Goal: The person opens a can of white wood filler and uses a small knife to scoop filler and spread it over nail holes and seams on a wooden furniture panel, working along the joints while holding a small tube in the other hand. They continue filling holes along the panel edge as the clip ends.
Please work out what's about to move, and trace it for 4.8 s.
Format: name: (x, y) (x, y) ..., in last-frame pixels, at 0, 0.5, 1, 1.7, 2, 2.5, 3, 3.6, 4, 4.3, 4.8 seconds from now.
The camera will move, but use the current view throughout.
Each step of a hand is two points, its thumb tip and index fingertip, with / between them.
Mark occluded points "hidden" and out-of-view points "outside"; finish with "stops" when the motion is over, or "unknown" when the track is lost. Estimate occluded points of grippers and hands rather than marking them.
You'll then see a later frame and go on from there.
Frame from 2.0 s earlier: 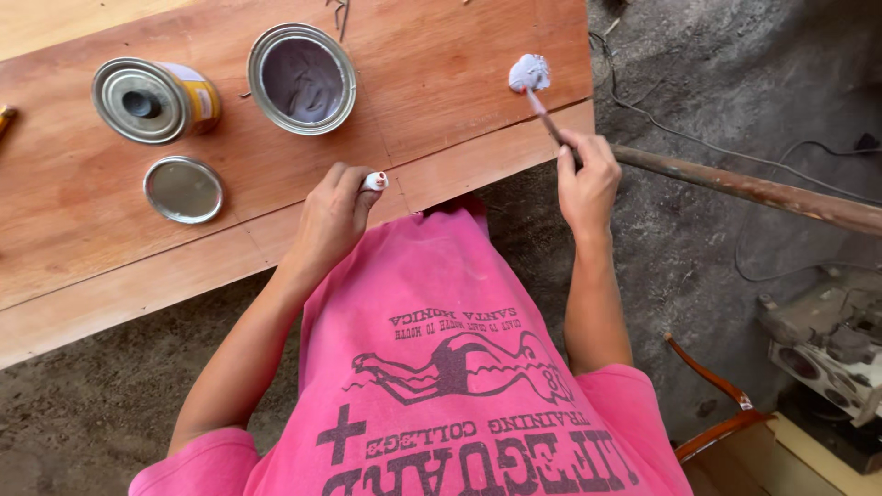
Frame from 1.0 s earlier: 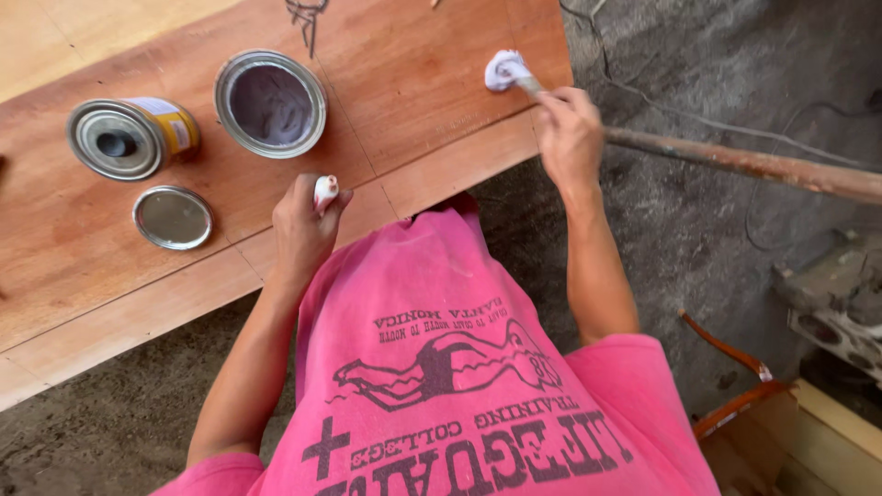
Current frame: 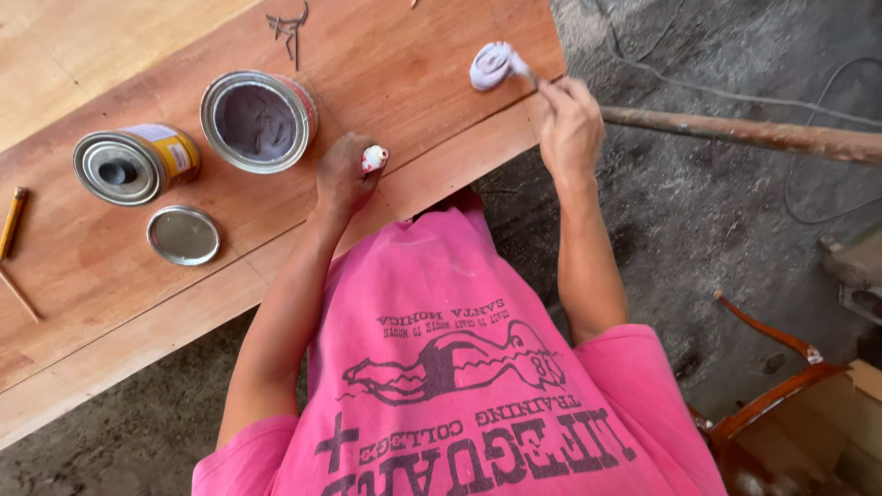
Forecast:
small knife with dark handle: (533, 79) (519, 84) (504, 94) (532, 97) (538, 80) (527, 78) (511, 90) (542, 77) (538, 80) (527, 79) (517, 86)

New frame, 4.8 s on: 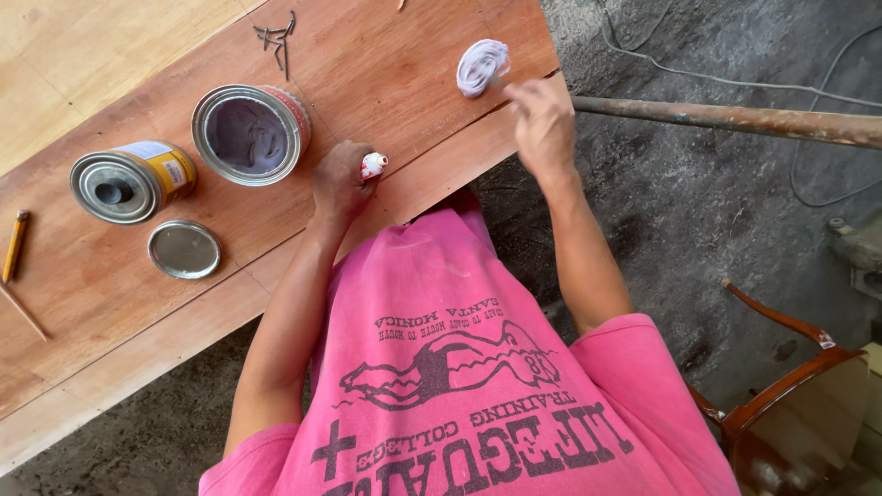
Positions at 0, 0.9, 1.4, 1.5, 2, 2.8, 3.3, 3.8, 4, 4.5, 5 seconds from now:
small knife with dark handle: (506, 85) (527, 64) (478, 122) (488, 110) (517, 85) (506, 72) (504, 88) (507, 107) (526, 76) (513, 96) (515, 70)
right hand: (523, 107)/(517, 96) (540, 76)/(535, 64) (495, 133)/(492, 122) (507, 121)/(503, 110) (534, 89)/(530, 83) (535, 80)/(525, 78) (531, 87)/(520, 82) (532, 111)/(526, 97) (536, 95)/(531, 81) (530, 108)/(523, 94) (530, 89)/(521, 82)

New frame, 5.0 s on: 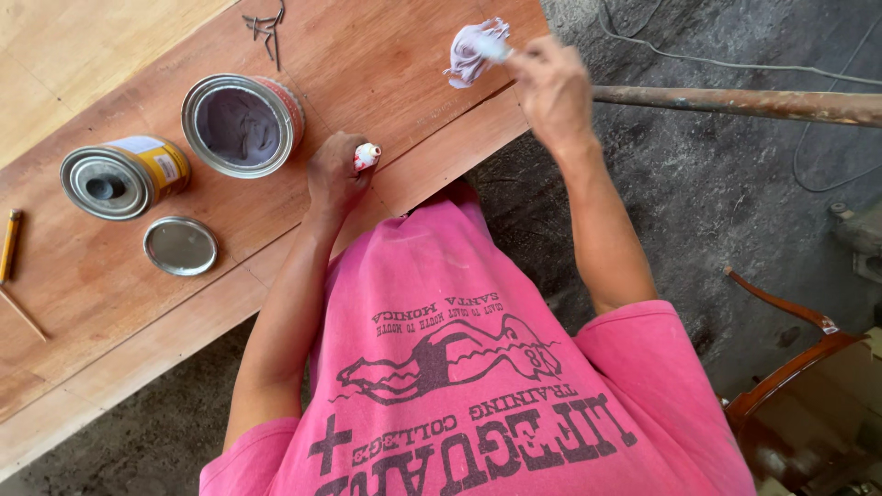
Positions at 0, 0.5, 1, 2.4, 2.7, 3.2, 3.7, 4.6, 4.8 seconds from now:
small knife with dark handle: (510, 56) (529, 57) (522, 62) (514, 127) (491, 135) (478, 144) (510, 107) (514, 72) (513, 76)
small white and red tube: (365, 157) (366, 157) (363, 159) (416, 142) (416, 135) (414, 141) (405, 134) (364, 135) (364, 131)
left hand: (374, 150)/(365, 147) (375, 152)/(366, 148) (373, 154)/(364, 149) (421, 146)/(413, 135) (421, 139)/(413, 132) (419, 145)/(411, 138) (410, 143)/(402, 128) (379, 142)/(361, 118) (375, 131)/(360, 111)
right hand: (525, 75)/(517, 69) (538, 80)/(533, 65) (532, 76)/(527, 57) (527, 143)/(529, 112) (508, 151)/(508, 121) (497, 158)/(494, 131) (523, 122)/(521, 97) (526, 93)/(513, 79) (528, 93)/(515, 77)

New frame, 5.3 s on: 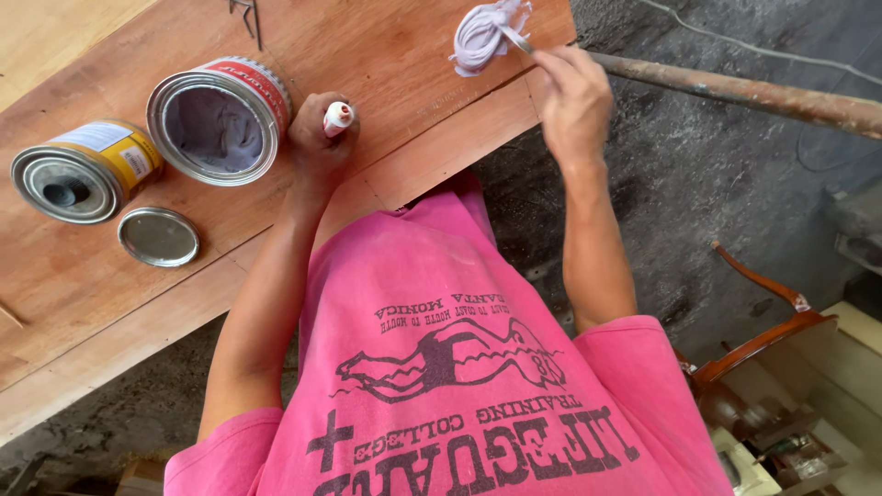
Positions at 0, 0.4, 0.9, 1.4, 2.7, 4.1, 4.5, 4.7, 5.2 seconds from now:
small knife with dark handle: (526, 47) (536, 62) (511, 71) (500, 76) (536, 12) outside (530, 20) (533, 49) (494, 94)
small white and red tube: (336, 118) (338, 120) (337, 117) (335, 114) (373, 177) (385, 205) (380, 198) (367, 184) (343, 155)
left hand: (355, 109)/(344, 104) (355, 112)/(347, 107) (353, 110)/(344, 106) (350, 109)/(341, 104) (386, 157)/(376, 162) (394, 184)/(388, 192) (389, 176)/(382, 186) (381, 162)/(371, 170) (364, 146)/(354, 147)
right hand: (540, 84)/(524, 67) (539, 84)/(533, 67) (537, 86)/(527, 77) (531, 83)/(526, 68) (553, 22)/(541, 12) outside (549, 29)/(543, 17) (545, 62)/(546, 45) (514, 109)/(515, 97)

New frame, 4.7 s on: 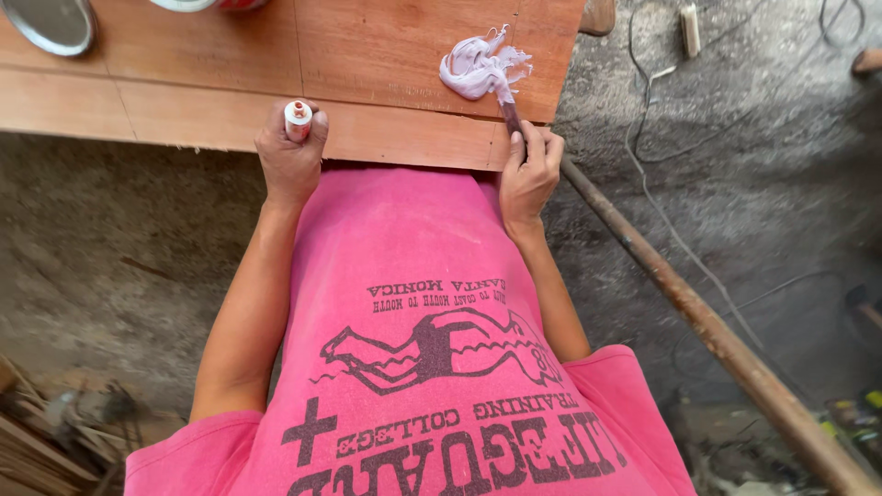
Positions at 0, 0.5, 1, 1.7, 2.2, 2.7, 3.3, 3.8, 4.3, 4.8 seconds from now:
small knife with dark handle: (511, 117) (461, 130) (483, 129) (498, 130) (495, 110) (518, 120) (485, 107) (526, 101) (468, 130) (450, 115)
small white and red tube: (298, 120) (293, 79) (308, 69) (322, 51) (329, 50) (332, 46) (335, 39) (351, 22) (352, 40) (352, 44)
left hand: (324, 111)/(311, 112) (318, 87)/(309, 81) (332, 77)/(324, 69) (346, 60)/(338, 52) (350, 59)/(343, 49) (354, 56)/(345, 46) (354, 48)/(346, 40) (374, 42)/(366, 34) (373, 50)/(366, 42) (371, 53)/(365, 45)
right hand: (514, 134)/(523, 122) (469, 153)/(475, 144) (502, 149)/(496, 140) (502, 150)/(498, 132) (499, 137)/(494, 114) (509, 136)/(519, 118) (481, 130)/(485, 117) (519, 130)/(524, 105) (471, 155)/(480, 138) (448, 136)/(458, 120)

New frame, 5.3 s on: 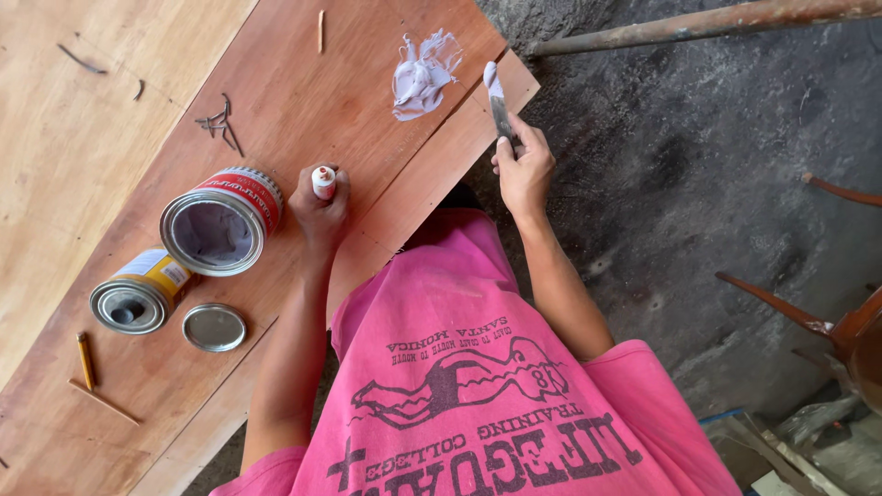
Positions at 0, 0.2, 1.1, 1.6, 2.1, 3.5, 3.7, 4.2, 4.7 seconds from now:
small knife with dark handle: (500, 116) (508, 105) (501, 101) (503, 99) (519, 102) (504, 104) (485, 118) (470, 123) (454, 127)
right hand: (500, 139)/(505, 115) (507, 131)/(515, 105) (486, 147)/(504, 111) (491, 145)/(504, 110) (514, 139)/(522, 108) (497, 144)/(508, 114) (478, 161)/(489, 130) (497, 152)/(491, 133) (472, 149)/(465, 130)

